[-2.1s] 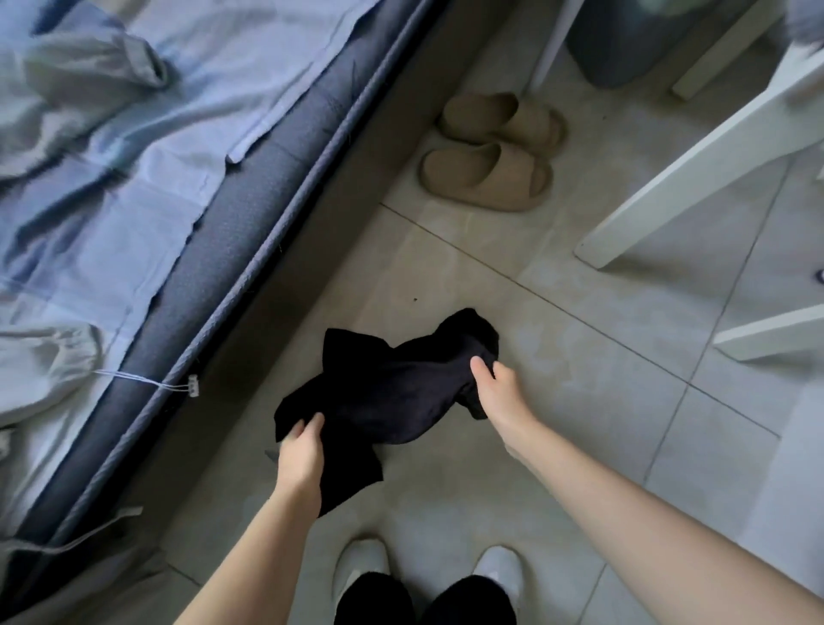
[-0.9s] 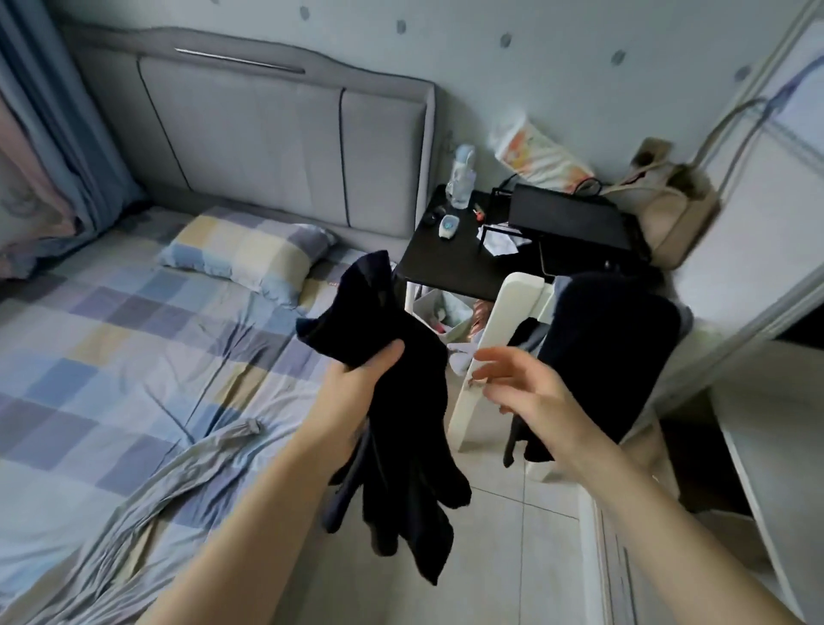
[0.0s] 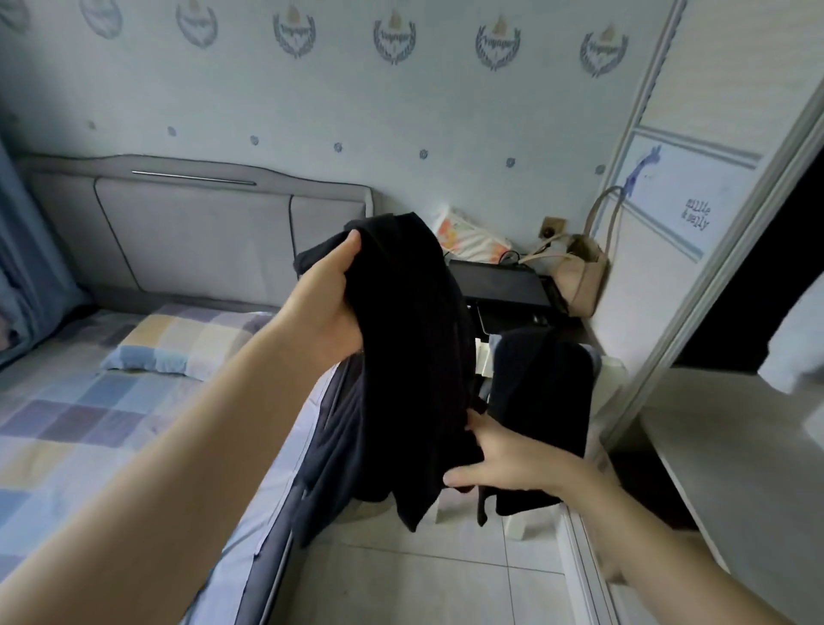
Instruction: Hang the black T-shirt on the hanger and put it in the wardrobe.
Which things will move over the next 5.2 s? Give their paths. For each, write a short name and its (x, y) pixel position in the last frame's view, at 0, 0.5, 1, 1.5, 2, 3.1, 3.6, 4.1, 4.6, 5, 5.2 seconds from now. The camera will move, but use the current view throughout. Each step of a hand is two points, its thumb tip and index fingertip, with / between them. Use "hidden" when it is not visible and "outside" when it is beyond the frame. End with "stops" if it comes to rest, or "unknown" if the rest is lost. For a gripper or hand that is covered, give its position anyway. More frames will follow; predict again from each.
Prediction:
black T-shirt: (397, 374) (448, 419) (578, 436) (631, 447) (565, 447) (682, 351) outside outside outside outside outside
left hand: (361, 235)/(407, 246) (374, 315)/(369, 323) (527, 350)/(544, 340) (547, 342)/(537, 351) (501, 348)/(496, 347) (664, 225)/(688, 228) outside outside outside outside outside
right hand: (443, 477)/(432, 424) (543, 290)/(530, 280) (554, 260)/(585, 275) (746, 308)/(818, 331) (695, 342)/(783, 366) (733, 271)/(749, 295) outside outside outside outside outside

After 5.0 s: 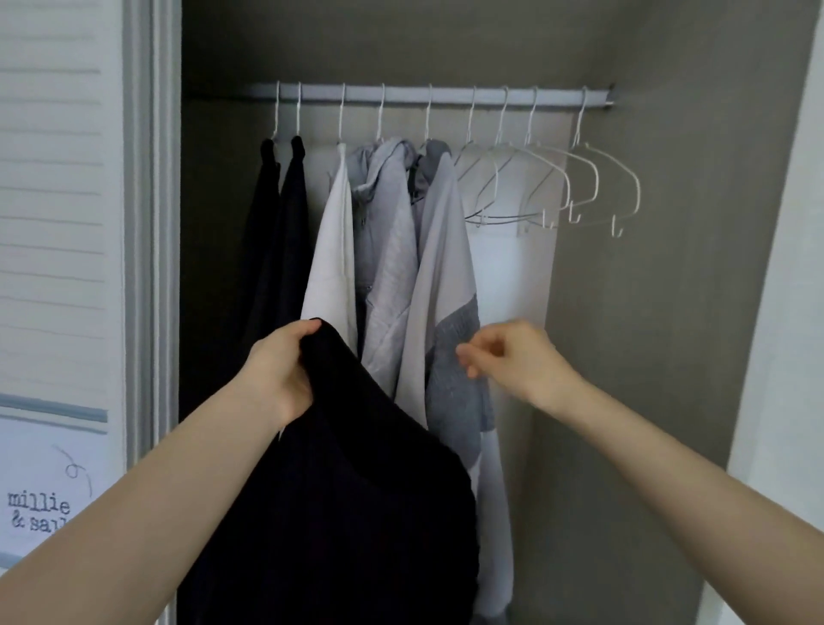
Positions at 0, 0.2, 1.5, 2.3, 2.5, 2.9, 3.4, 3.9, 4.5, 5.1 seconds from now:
black T-shirt: (354, 503) (326, 447) (262, 384) (237, 510) (222, 533) (224, 545) (289, 562) (293, 525) (294, 518) (291, 495)
white wire hanger: (474, 180) (474, 180) (462, 172) (468, 344) (447, 392) (411, 478) (371, 467) (385, 373) (391, 360) (331, 325)
left hand: (326, 325)/(333, 331) (346, 289)/(346, 299) (289, 300)/(289, 297) (261, 354)/(256, 357) (253, 352)/(234, 370) (263, 362)/(256, 381) (329, 393)/(331, 393) (331, 337)/(333, 349) (329, 326)/(332, 341) (259, 300)/(268, 313)
right hand: (459, 349)/(467, 372) (480, 177)/(478, 200) (472, 162)/(463, 157) (445, 270)/(426, 271) (426, 326)/(405, 359) (370, 398)/(356, 432) (359, 382)/(348, 411) (366, 450)/(367, 418) (349, 442)/(361, 390) (382, 519)/(379, 519)

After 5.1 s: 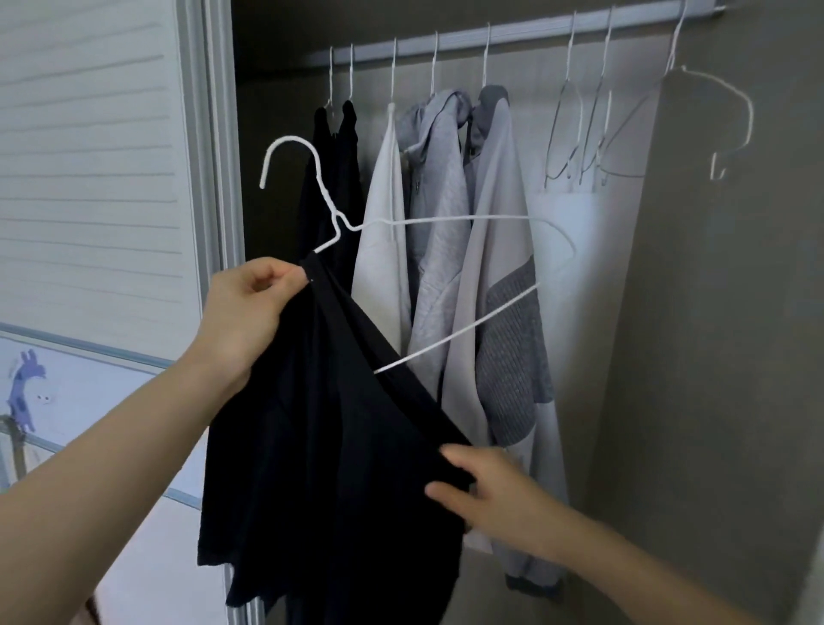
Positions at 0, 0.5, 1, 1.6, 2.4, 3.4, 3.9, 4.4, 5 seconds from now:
black T-shirt: (337, 451) (377, 461) (419, 497) (382, 475) (637, 474) (545, 355) (507, 297) (535, 246) (514, 273)
white wire hanger: (373, 290) (345, 332) (438, 344) (414, 306) (625, 292) (546, 138) (521, 101) (531, 68) (521, 103)
left hand: (305, 267)/(313, 279) (297, 310)/(306, 319) (341, 340)/(351, 345) (289, 307)/(300, 319) (481, 284)/(521, 258) (381, 325)/(404, 313) (447, 294)/(438, 299) (519, 202)/(514, 211) (502, 238)/(493, 247)
right hand: (425, 482)/(423, 482) (531, 405)/(525, 395) (529, 342)/(518, 347) (540, 339)/(533, 356) outside/(817, 373) (626, 157)/(617, 151) (534, 106)/(522, 108) (528, 80)/(519, 86) (517, 122)/(518, 129)

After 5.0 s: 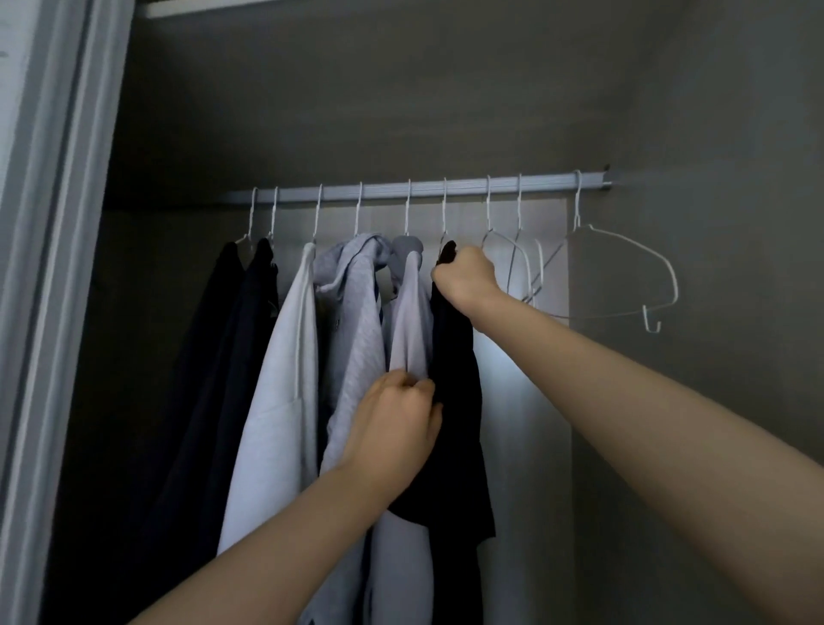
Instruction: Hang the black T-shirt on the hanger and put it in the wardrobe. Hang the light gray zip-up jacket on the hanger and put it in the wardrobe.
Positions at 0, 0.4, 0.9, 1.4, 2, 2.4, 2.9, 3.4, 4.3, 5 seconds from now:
black T-shirt: (455, 445) (446, 472) (469, 505) stops
white wire hanger: (445, 251) (450, 235) stops
left hand: (437, 397)/(426, 406) (351, 496)/(355, 497) outside unknown
right hand: (443, 267)/(445, 275) (451, 400)/(453, 351) outside unknown

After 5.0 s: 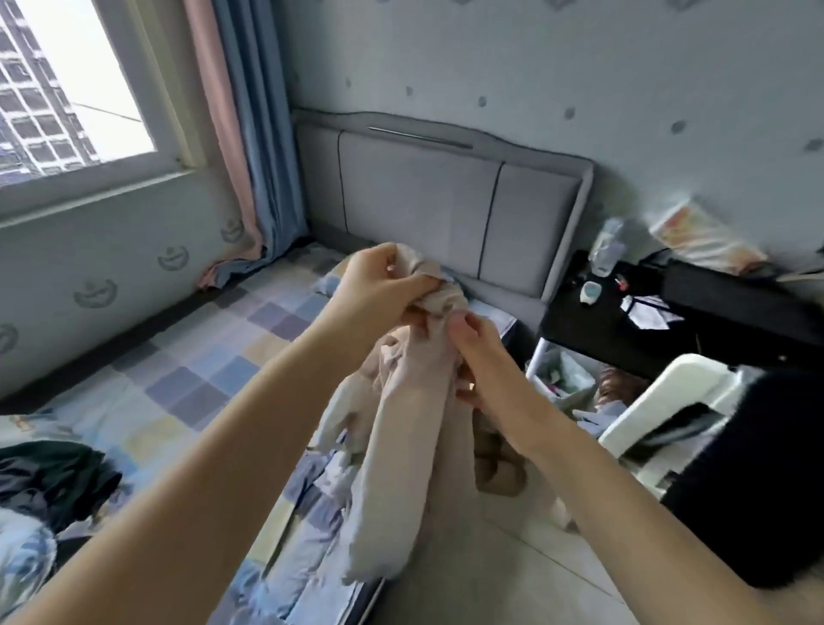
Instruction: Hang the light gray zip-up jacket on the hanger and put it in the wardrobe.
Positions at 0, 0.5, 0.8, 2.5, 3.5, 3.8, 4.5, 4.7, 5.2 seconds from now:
light gray zip-up jacket: (399, 432) (654, 426) (794, 423) outside outside outside outside outside outside
left hand: (436, 279)/(423, 280) (602, 387)/(620, 334) (630, 449)/(622, 439) outside outside outside outside outside unknown
right hand: (443, 315)/(437, 317) (786, 272)/(752, 245) outside outside unknown

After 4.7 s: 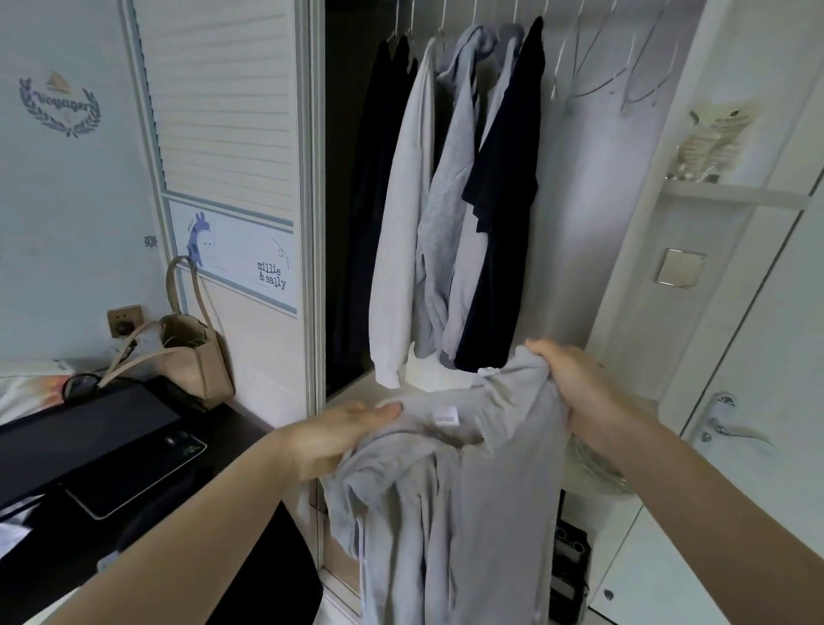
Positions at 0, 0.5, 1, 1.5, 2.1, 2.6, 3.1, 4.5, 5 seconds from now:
light gray zip-up jacket: (457, 496) (452, 518) (431, 510) (419, 469) (353, 364) (366, 352) (398, 320) (400, 237) (393, 257)
white wire hanger: (564, 58) (564, 58) (564, 58) (564, 58) (564, 58) (564, 58) (564, 58) (558, 40) (513, 41)
left hand: (405, 407)/(405, 435) (483, 379)/(450, 416) (329, 412)/(331, 401) (339, 335)/(364, 355) (305, 276)/(317, 279) (374, 271)/(384, 278) (366, 239)/(382, 254) (388, 176)/(400, 188) (383, 190)/(396, 201)
right hand: (520, 342)/(519, 362) (470, 443)/(477, 445) (540, 390)/(536, 404) (485, 423)/(494, 424) (455, 379)/(456, 384) (406, 338)/(405, 341) (458, 275)/(450, 282) (567, 24)/(551, 31) (499, 124)/(491, 115)

